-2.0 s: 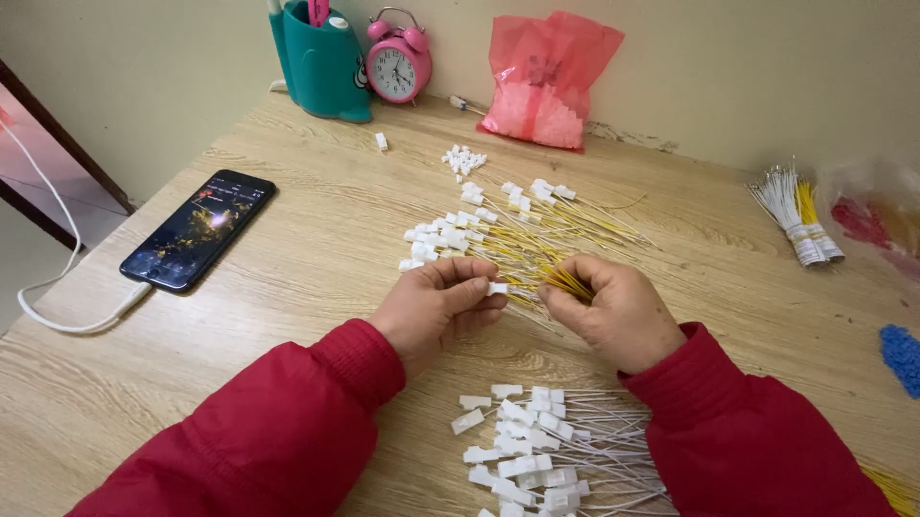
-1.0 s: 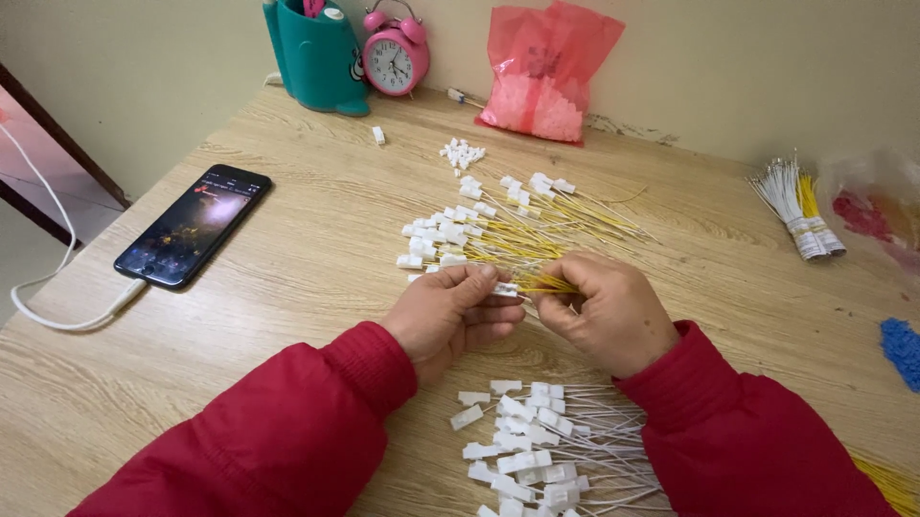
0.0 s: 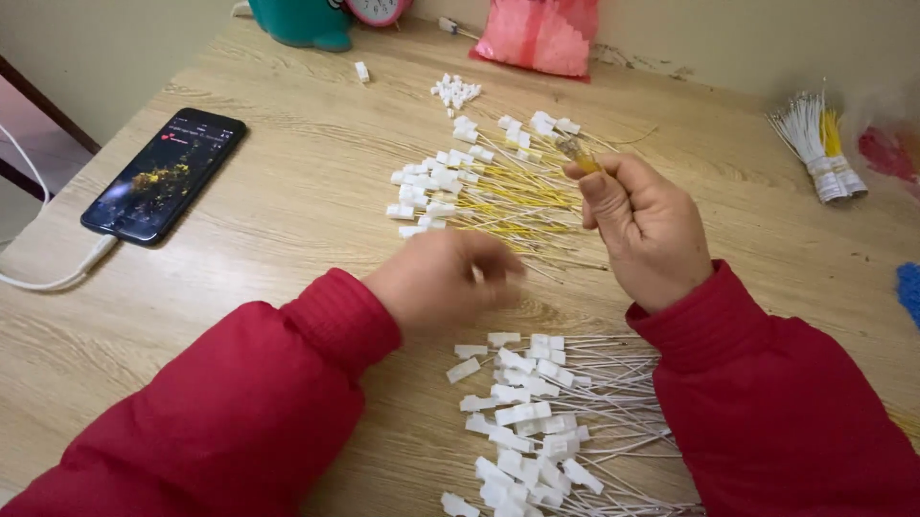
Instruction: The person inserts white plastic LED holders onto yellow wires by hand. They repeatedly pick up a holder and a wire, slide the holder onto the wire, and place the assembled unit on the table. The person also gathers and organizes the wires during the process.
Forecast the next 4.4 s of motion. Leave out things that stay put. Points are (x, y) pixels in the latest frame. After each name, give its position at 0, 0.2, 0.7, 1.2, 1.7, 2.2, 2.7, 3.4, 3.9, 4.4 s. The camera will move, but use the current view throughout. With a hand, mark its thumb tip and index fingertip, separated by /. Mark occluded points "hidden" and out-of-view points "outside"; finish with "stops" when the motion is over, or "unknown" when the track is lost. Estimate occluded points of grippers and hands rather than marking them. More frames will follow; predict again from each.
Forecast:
bunch of yellow wires: (582, 158) (566, 170) (551, 216) (547, 224) (546, 222) (554, 211) (561, 219) (570, 218) (559, 226) (556, 226)
white plastic holder with wire: (503, 339) (506, 339) (503, 286) (501, 228) (502, 237) (503, 244) (506, 246) (487, 227) (493, 231) (487, 227)
left hand: (512, 292)/(519, 270) (496, 342)/(507, 324) (503, 264)/(510, 251) (498, 217)/(500, 219) (500, 221)/(501, 228) (502, 229)/(503, 239) (505, 229)/(509, 233) (479, 213)/(490, 218) stops
right hand: (590, 170)/(572, 176) (575, 177)/(567, 198) (547, 208)/(551, 241) (529, 233)/(527, 239) (531, 221)/(536, 245) (540, 205)/(544, 251) (533, 236)/(532, 230) (543, 229)/(539, 219) (539, 235)/(536, 222) (543, 239)/(536, 224)

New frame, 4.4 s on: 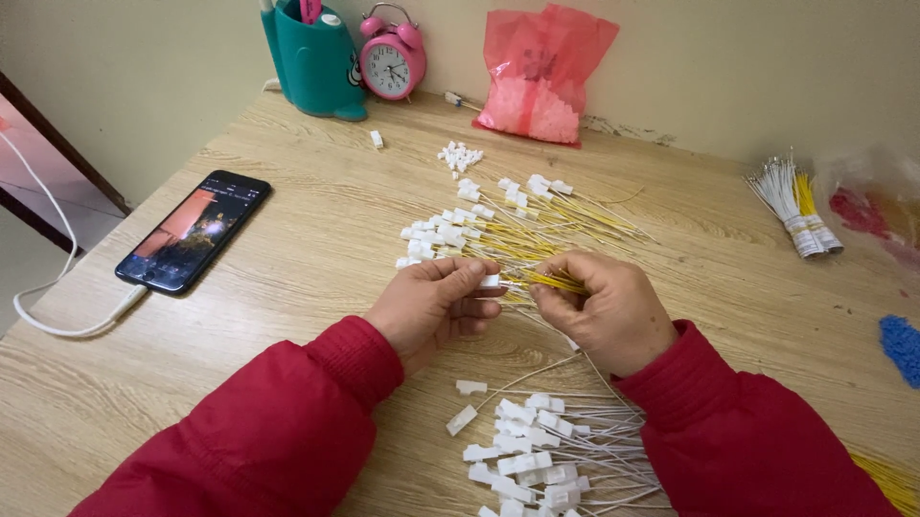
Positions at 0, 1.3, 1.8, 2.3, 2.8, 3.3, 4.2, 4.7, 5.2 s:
bunch of yellow wires: (552, 280) (548, 285) (549, 279) (548, 282) (543, 286) (578, 256) (587, 251) (576, 263) (579, 265)
white plastic holder with wire: (489, 280) (498, 287) (496, 285) (501, 286) (503, 291) (505, 266) (447, 289) hidden hidden
white plastic holder with wire: (572, 343) (572, 343) (572, 343) (572, 343) (572, 343) (572, 343) (576, 322) (528, 286) (529, 290)
left hand: (481, 265)/(495, 270) (494, 269)/(499, 281) (490, 265)/(503, 269) (494, 266)/(501, 267) (500, 273)/(506, 272) (500, 250)/(504, 253) (566, 332)/(577, 316) (527, 269)/(528, 266) (530, 270)/(530, 272)
right hand: (541, 292)/(534, 278) (536, 297)/(531, 278) (537, 290)/(533, 283) (537, 290)/(534, 281) (532, 297)/(527, 286) (574, 261)/(558, 264) (580, 243)/(584, 279) (559, 272)/(565, 293) (557, 267)/(557, 279)

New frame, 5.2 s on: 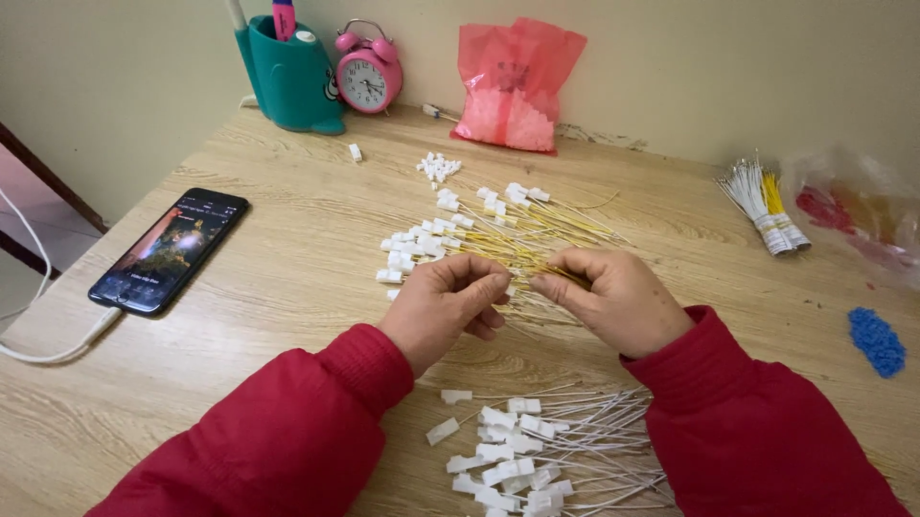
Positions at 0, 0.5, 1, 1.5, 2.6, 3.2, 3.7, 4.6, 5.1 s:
bunch of yellow wires: (555, 270) (561, 268) (557, 275) (549, 276) (546, 271) (596, 237) (583, 245) (533, 285) (541, 286)
white plastic holder with wire: (502, 297) (498, 280) (497, 285) (503, 287) (500, 281) (456, 266) hidden hidden (464, 347)
white plastic holder with wire: (456, 395) (456, 395) (456, 395) (456, 395) (456, 395) (456, 395) (467, 356) (489, 284) (487, 289)
left hand: (507, 277)/(509, 278) (488, 270)/(500, 272) (487, 263)/(503, 281) (496, 265)/(503, 287) (493, 258)/(499, 280) (455, 251)/(455, 259) (474, 405)/(463, 344) (498, 297)/(500, 286) (488, 299)/(494, 292)
right hand: (533, 273)/(535, 284) (541, 283)/(541, 279) (539, 288)/(532, 284) (528, 291)/(530, 296) (526, 275)/(533, 289) (585, 235)/(574, 247) (567, 243)/(574, 265) (522, 295)/(519, 298) (522, 298)/(516, 293)

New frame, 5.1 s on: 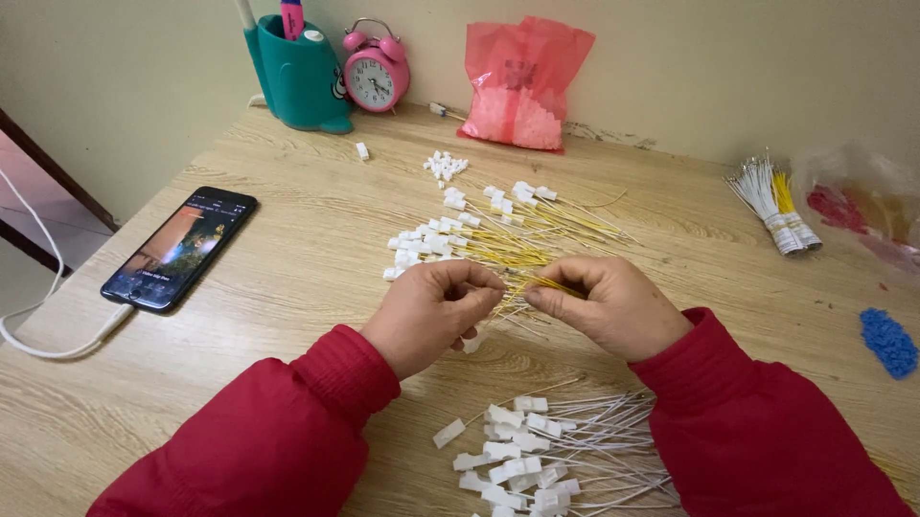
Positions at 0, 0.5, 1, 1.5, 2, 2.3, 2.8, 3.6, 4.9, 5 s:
bunch of yellow wires: (548, 284) (556, 271) (556, 269) (555, 271) (549, 276) (541, 279) (537, 273) (580, 223) (536, 273) (534, 275)
white plastic holder with wire: (494, 287) (492, 291) (496, 287) (492, 285) (496, 287) (504, 290) (502, 284) (457, 318) hidden hidden
left hand: (494, 298)/(500, 290) (498, 288)/(500, 285) (489, 277)/(504, 278) (484, 272)/(503, 275) (485, 271)/(505, 276) (495, 278)/(510, 278) (496, 273)/(508, 275) (460, 469)/(444, 409) (486, 294)/(491, 239) (485, 286)/(500, 265)
right hand: (529, 296)/(522, 291) (540, 286)/(532, 274) (537, 282)/(536, 279) (537, 282)/(535, 282) (531, 285)/(527, 285) (532, 288)/(525, 286) (526, 281)/(520, 284) (572, 238)/(554, 246) (531, 274)/(526, 291) (528, 277)/(521, 290)

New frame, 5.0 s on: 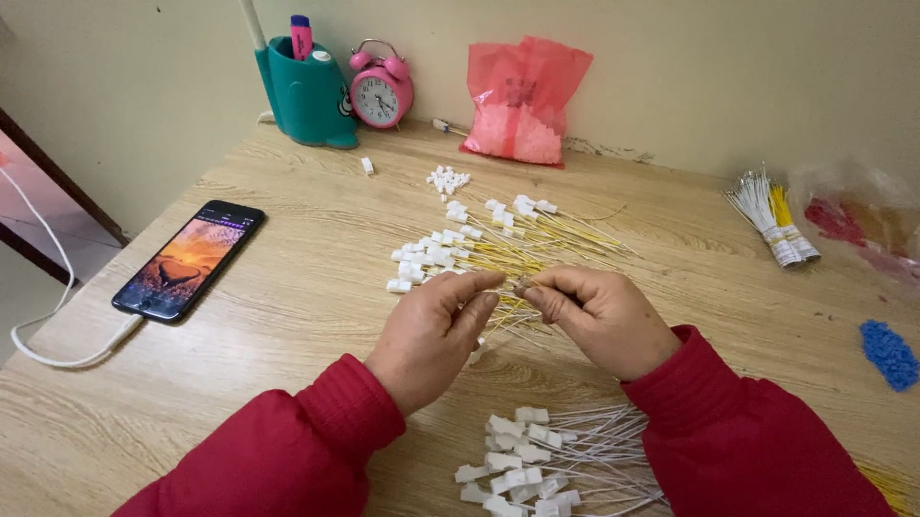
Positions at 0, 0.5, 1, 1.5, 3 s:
bunch of yellow wires: (535, 287) (552, 291) (554, 290) (557, 292) (545, 299)
white plastic holder with wire: hidden hidden (488, 294) (487, 299) (505, 314)
left hand: (486, 297)/(502, 277) (493, 299)/(503, 297) (484, 298)/(494, 281) (492, 309)/(498, 287) (502, 315)/(507, 296)
right hand: (529, 289)/(522, 302) (529, 304)/(523, 302) (539, 297)/(528, 297) (541, 303)/(534, 305) (535, 306)/(524, 311)

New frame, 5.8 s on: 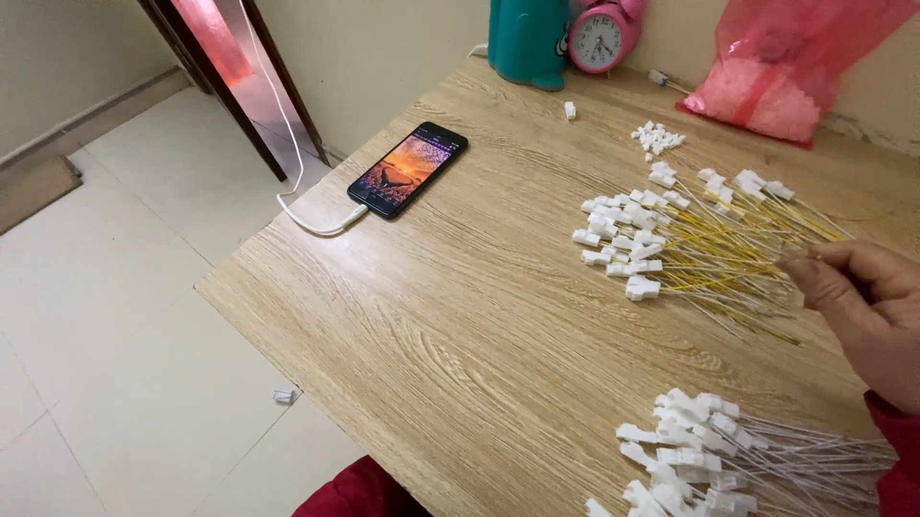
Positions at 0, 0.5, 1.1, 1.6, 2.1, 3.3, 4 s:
bunch of yellow wires: (798, 258) (819, 248) outside outside outside (831, 301) (822, 291)
white plastic holder with wire: hidden hidden (758, 412) hidden hidden hidden (737, 303)
right hand: (795, 263)/(790, 269) (816, 252)/(806, 253) (901, 239)/(884, 237) outside/(911, 281) (882, 299)/(858, 298) (794, 301)/(782, 294) (794, 291)/(774, 291)

